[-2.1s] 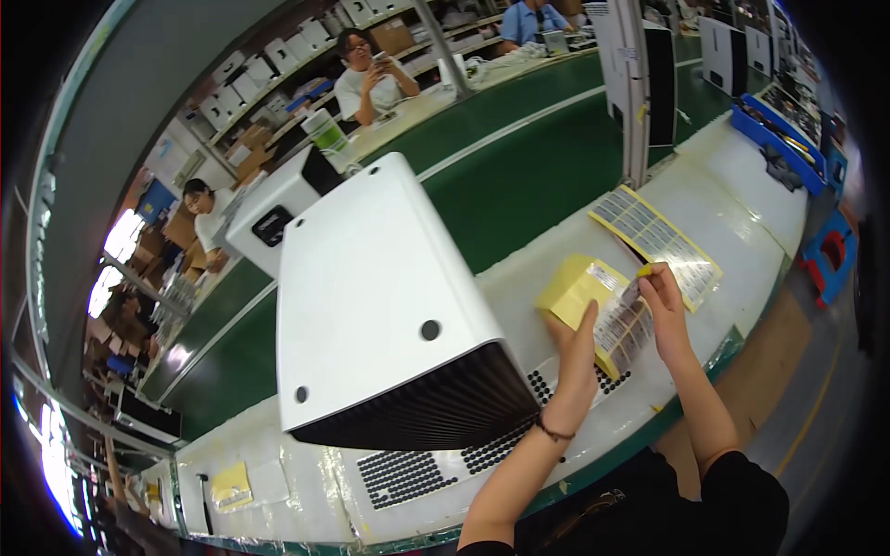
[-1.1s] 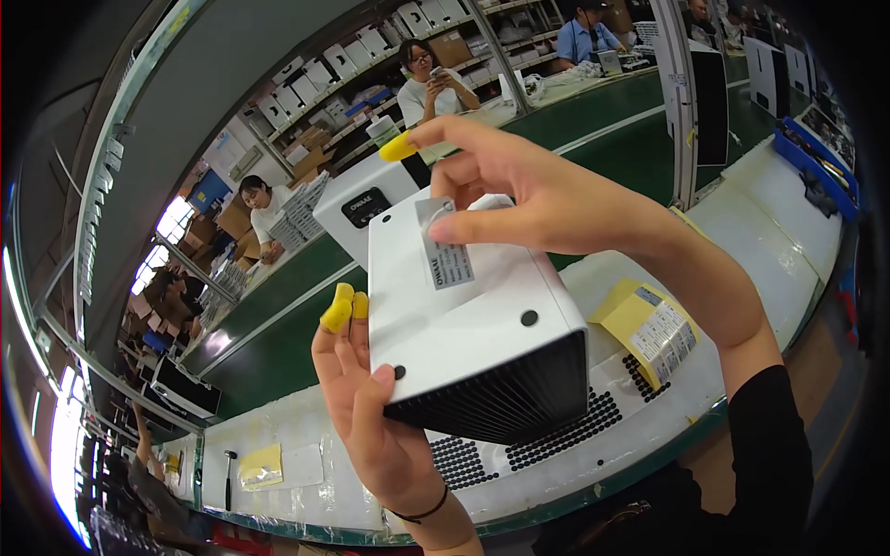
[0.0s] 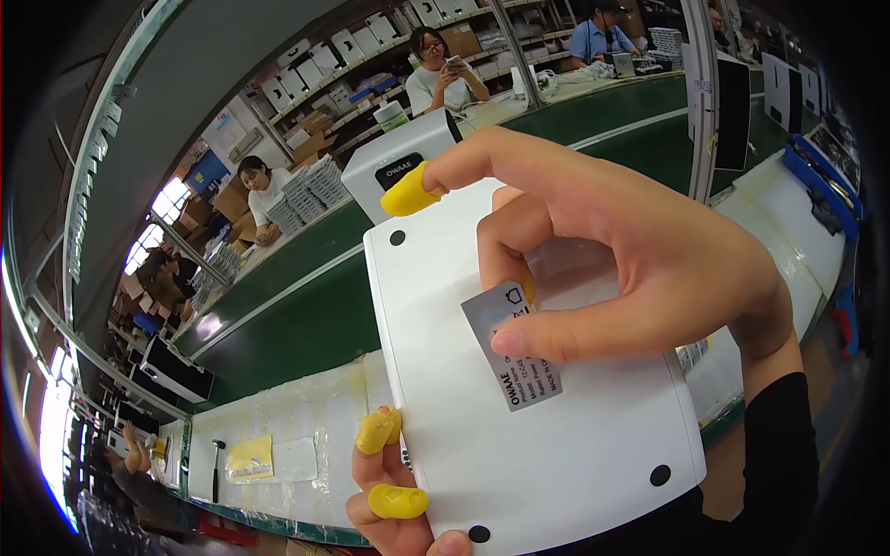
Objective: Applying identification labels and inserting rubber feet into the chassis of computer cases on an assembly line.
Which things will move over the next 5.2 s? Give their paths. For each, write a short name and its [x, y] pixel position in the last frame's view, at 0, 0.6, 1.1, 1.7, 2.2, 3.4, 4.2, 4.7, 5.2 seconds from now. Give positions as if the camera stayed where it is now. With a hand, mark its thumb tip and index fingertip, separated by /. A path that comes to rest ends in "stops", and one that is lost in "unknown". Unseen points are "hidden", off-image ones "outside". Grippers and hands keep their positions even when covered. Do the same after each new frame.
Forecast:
white case with black ribbed sides: [528, 382] [531, 382] [496, 354] [434, 329] [345, 275] [346, 260] [357, 256] stops
white case with black ribbed sides: [398, 167] [398, 167] [398, 167] [398, 167] [398, 167] [398, 167] [398, 167] [507, 157] [534, 146]
silver identification label: [510, 347] [523, 363] [475, 344] hidden hidden hidden hidden hidden hidden
left hand: [501, 550]/[413, 535] [499, 528]/[415, 518] [405, 505]/[350, 448] [401, 436]/[383, 418] [443, 445]/[419, 432] [356, 328]/[315, 307] [358, 333]/[328, 323] [455, 281]/[443, 262] [453, 229]/[480, 247]
right hand: [525, 348]/[430, 203] [539, 333]/[474, 319] [617, 265]/[588, 184] [347, 292]/[345, 199] [283, 226]/[299, 174] [301, 265]/[284, 225] [393, 222]/[374, 199] [522, 88]/[550, 91] [580, 108]/[575, 127]

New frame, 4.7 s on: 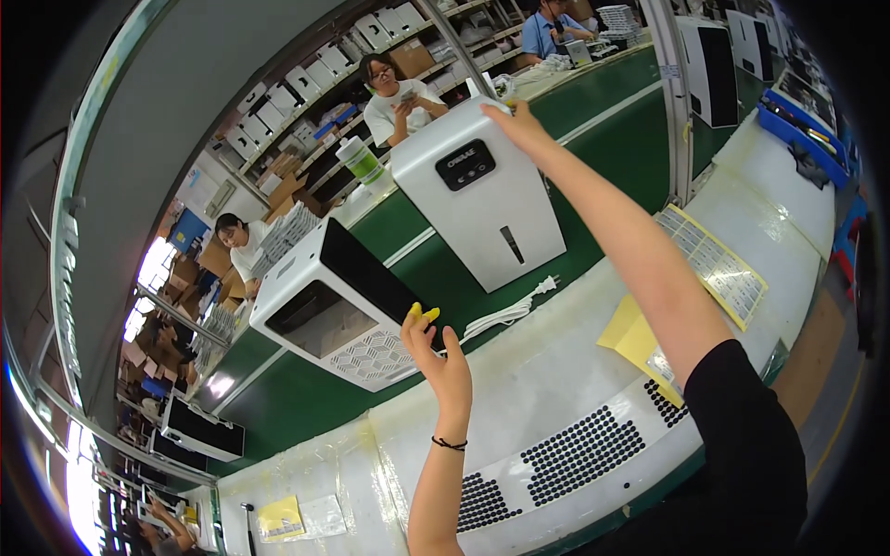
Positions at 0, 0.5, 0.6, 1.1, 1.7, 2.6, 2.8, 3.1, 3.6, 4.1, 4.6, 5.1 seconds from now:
white case with black ribbed sides: [480, 195] [498, 190] [509, 201] [564, 276] [475, 368] [500, 382] stops
round black rubber foot: hidden hidden hidden hidden hidden hidden hidden hidden hidden [636, 361] [583, 423] [567, 444]
round black rubber foot: hidden hidden hidden hidden hidden hidden hidden hidden hidden hidden [413, 549] outside
left hand: [448, 331]/[433, 315] [437, 276]/[468, 284] [453, 274]/[482, 267] [464, 324]/[465, 292] [538, 452]/[385, 445] [517, 498]/[506, 488] [533, 496]/[529, 490] [528, 491]/[525, 477] [522, 489]/[520, 474] [473, 493]/[450, 482] [405, 554]/[329, 537] outside/[267, 549]
right hand: [482, 110]/[512, 104] [549, 124]/[545, 141] [579, 127]/[549, 153] [646, 213]/[610, 227] [537, 239]/[519, 273] [636, 389]/[632, 378] [640, 428]/[635, 422] [637, 426]/[632, 422] [633, 427]/[630, 421] [662, 376]/[705, 351] [608, 448]/[619, 441] [594, 479]/[603, 471]

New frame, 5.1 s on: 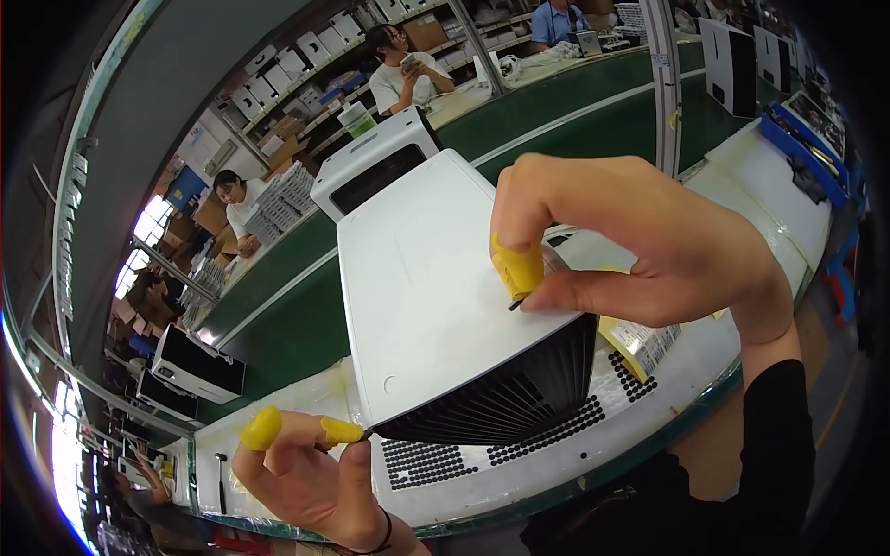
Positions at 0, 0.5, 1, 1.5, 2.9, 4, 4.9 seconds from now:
white case with black ribbed sides: [459, 306] [459, 306] [459, 306] [459, 306] [459, 306] [459, 306] [419, 353]
round black rubber foot: [516, 304] [514, 318] [512, 332] hidden [488, 368] [488, 368] [487, 392]
round black rubber foot: hidden [496, 300] [510, 335] [522, 365] [397, 203] [390, 198] [375, 210]
round black rubber foot: [367, 434] [362, 440] [354, 436] [359, 429] [359, 425] [353, 428] [341, 453]
round black rubber foot: hidden hidden hidden hidden hidden [270, 299] [297, 257]
left hand: [352, 445]/[247, 405] [337, 449]/[240, 412] [340, 443]/[255, 406] [340, 437]/[262, 385] [354, 489]/[301, 468] [275, 307]/[215, 278] [291, 276]/[251, 229]
right hand: [533, 313]/[531, 274] [519, 325]/[494, 269] [558, 347]/[573, 344] [543, 383]/[582, 394] [406, 197]/[400, 163] [389, 190]/[387, 174] [386, 198]/[383, 186]

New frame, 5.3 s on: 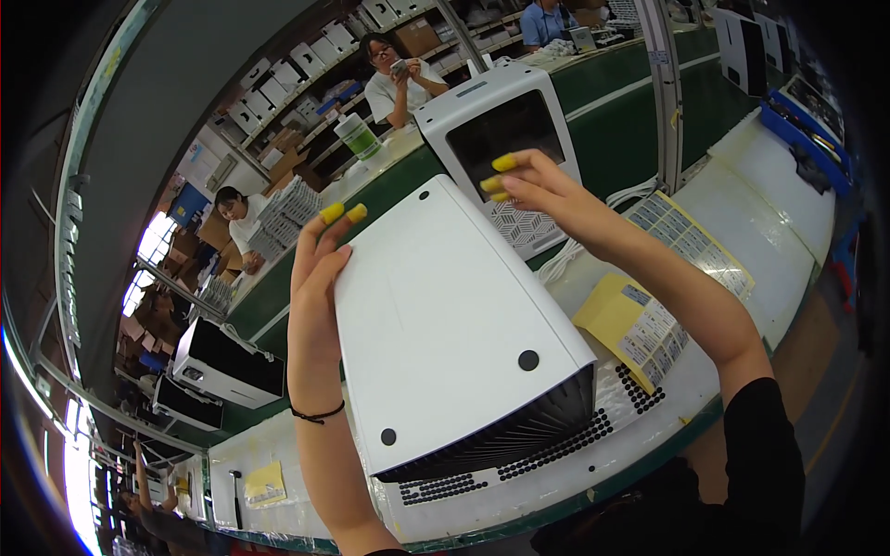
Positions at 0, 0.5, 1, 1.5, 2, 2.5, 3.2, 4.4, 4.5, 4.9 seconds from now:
white case with black ribbed sides: [459, 334] [465, 337] [457, 336] [457, 336] [457, 336] [457, 336] [457, 336] [457, 336] [457, 336] [436, 323]
folded yellow label sheet: [633, 329] [633, 329] [653, 323] [697, 297] [708, 347] [688, 327] [609, 352] stops
silver identification label: hidden hidden hidden hidden hidden [708, 295] [719, 302] [698, 273] [662, 222] [628, 208]
round black rubber foot: [528, 360] [477, 365] [475, 354] [475, 354] [475, 354] [475, 354] [475, 354] [475, 354] [475, 354] [454, 368]
round black rubber foot: [424, 196] [439, 181] stops
round black rubber foot: [388, 436] [357, 436] [360, 420] [360, 420] [360, 420] [360, 420] [360, 420] [360, 420] [360, 420] [332, 406]
left hand: [345, 246]/[335, 211] [359, 229]/[356, 209] [631, 542]/[638, 528] [685, 354]/[686, 320] [689, 348]/[696, 322] [664, 322]/[666, 318] [667, 427]/[698, 424] [441, 488]/[403, 479] [318, 437]/[267, 404] [312, 405]/[296, 326]
right hand: [511, 180]/[502, 173] [655, 283]/[658, 261] [699, 325]/[702, 284] [711, 325]/[728, 283] [699, 337]/[698, 275] [712, 310]/[711, 274] [725, 285]/[712, 292] [717, 261]/[736, 219] [684, 222]/[695, 188] [587, 226]/[601, 187]

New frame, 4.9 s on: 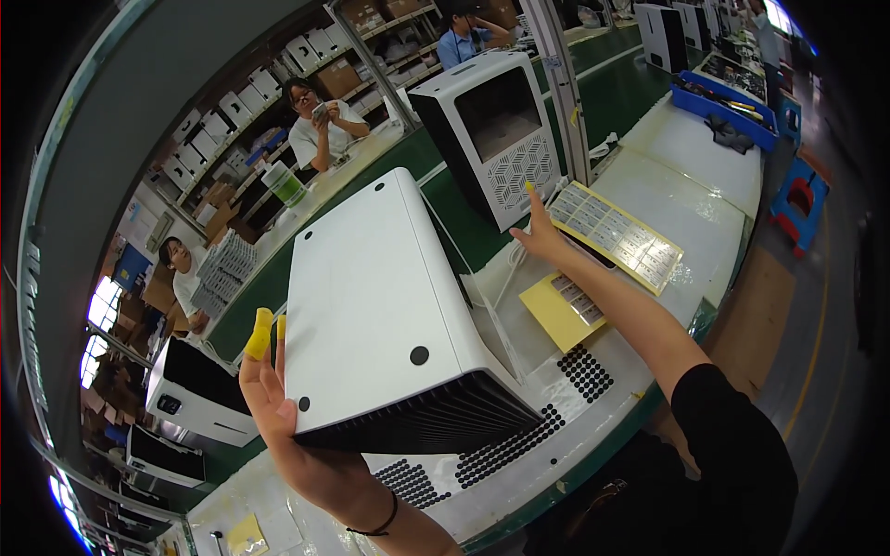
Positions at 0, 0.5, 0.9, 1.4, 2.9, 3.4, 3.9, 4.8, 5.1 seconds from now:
white case with black ribbed sides: [392, 322] [397, 318] [397, 316] [420, 366] [444, 453] [451, 429] [388, 449] [352, 385] [352, 385]
silver identification label: [557, 194] [523, 193] [498, 193] [443, 337] [500, 444] [458, 428] [410, 407] [281, 274] [281, 274]
round black rubber foot: [419, 356] [442, 369] [447, 376] [543, 433] [639, 540] [643, 539] [579, 533] [387, 316] [387, 316]
round black rubber foot: [380, 186] [389, 188] [387, 186] [380, 205] hidden [422, 238] [328, 261] hidden hidden
round black rubber foot: [303, 404] [318, 408] [318, 416] [375, 506] hidden hidden outside [248, 416] [248, 416]
round black rubber foot: [307, 235] [316, 233] [313, 234] [285, 272] [254, 374] [260, 363] [203, 388] [211, 332] [211, 332]
left hand: [283, 402]/[257, 334] [287, 400]/[272, 341] [287, 407]/[275, 354] [331, 498]/[272, 452] outside outside outside [401, 511]/[387, 501] [437, 520]/[425, 503]
right hand: [520, 228]/[527, 190] [526, 239]/[515, 195] [504, 224]/[504, 181] [408, 290]/[364, 96] [358, 397]/[251, 285] [353, 403]/[246, 329] [337, 273]/[300, 189] [537, 449]/[526, 444] [538, 446]/[522, 439]

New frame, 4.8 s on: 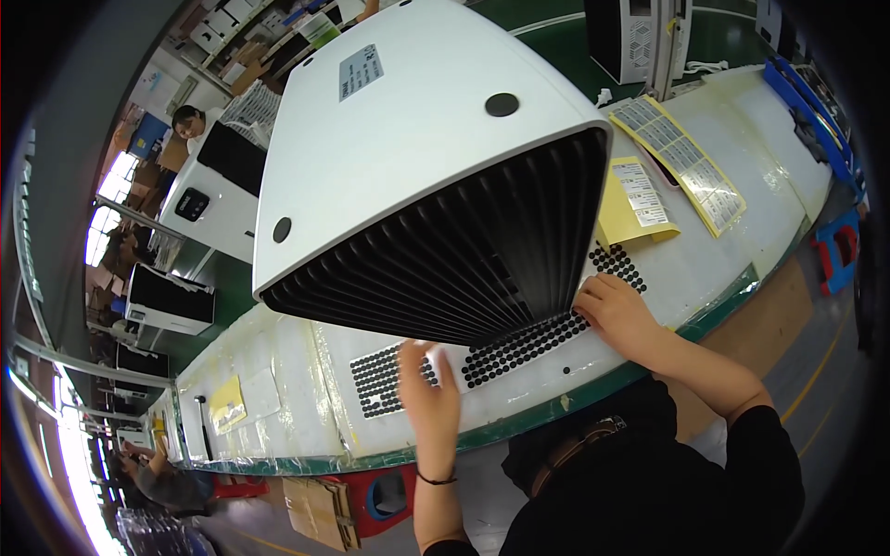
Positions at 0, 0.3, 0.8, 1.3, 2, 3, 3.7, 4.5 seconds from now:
white case with black ribbed sides: [438, 181] [438, 181] [438, 181] [438, 181] [408, 201] [313, 93] [353, 45] [353, 45]
white case with black ribbed sides: [216, 192] [216, 192] [216, 192] [216, 192] [216, 192] [216, 192] [216, 192] [267, 180]
silver identification label: [360, 71] [360, 71] [360, 71] [360, 71] [364, 150] [243, 41] outside outside
round black rubber foot: [502, 104] [502, 104] [502, 104] [502, 104] [488, 236] [308, 21] hidden hidden
round black rubber foot: hidden hidden [407, 11] [407, 11] [391, 44] hidden hidden hidden
round black rubber foot: [282, 229] [282, 229] [282, 229] [282, 229] [336, 303] [257, 113] hidden hidden
round black rubber foot: [307, 61] [307, 61] [307, 61] [307, 61] [268, 103] hidden hidden hidden
round black rubber foot: hidden hidden hidden [472, 57] outside outside hidden hidden
round black rubber foot: hidden hidden hidden [487, 74] [444, 14] outside hidden hidden
left hand: [438, 356]/[426, 342] [469, 375]/[461, 353] [459, 375]/[455, 358] [377, 361]/[353, 349] [310, 411]/[245, 428] [262, 107]/[168, 165] [203, 190]/[181, 201] [180, 186]/[178, 192]
right hand: [588, 315]/[580, 306] [589, 312]/[578, 298] [624, 259]/[623, 243] [499, 82]/[492, 47] outside outside outside [330, 83]/[334, 83]

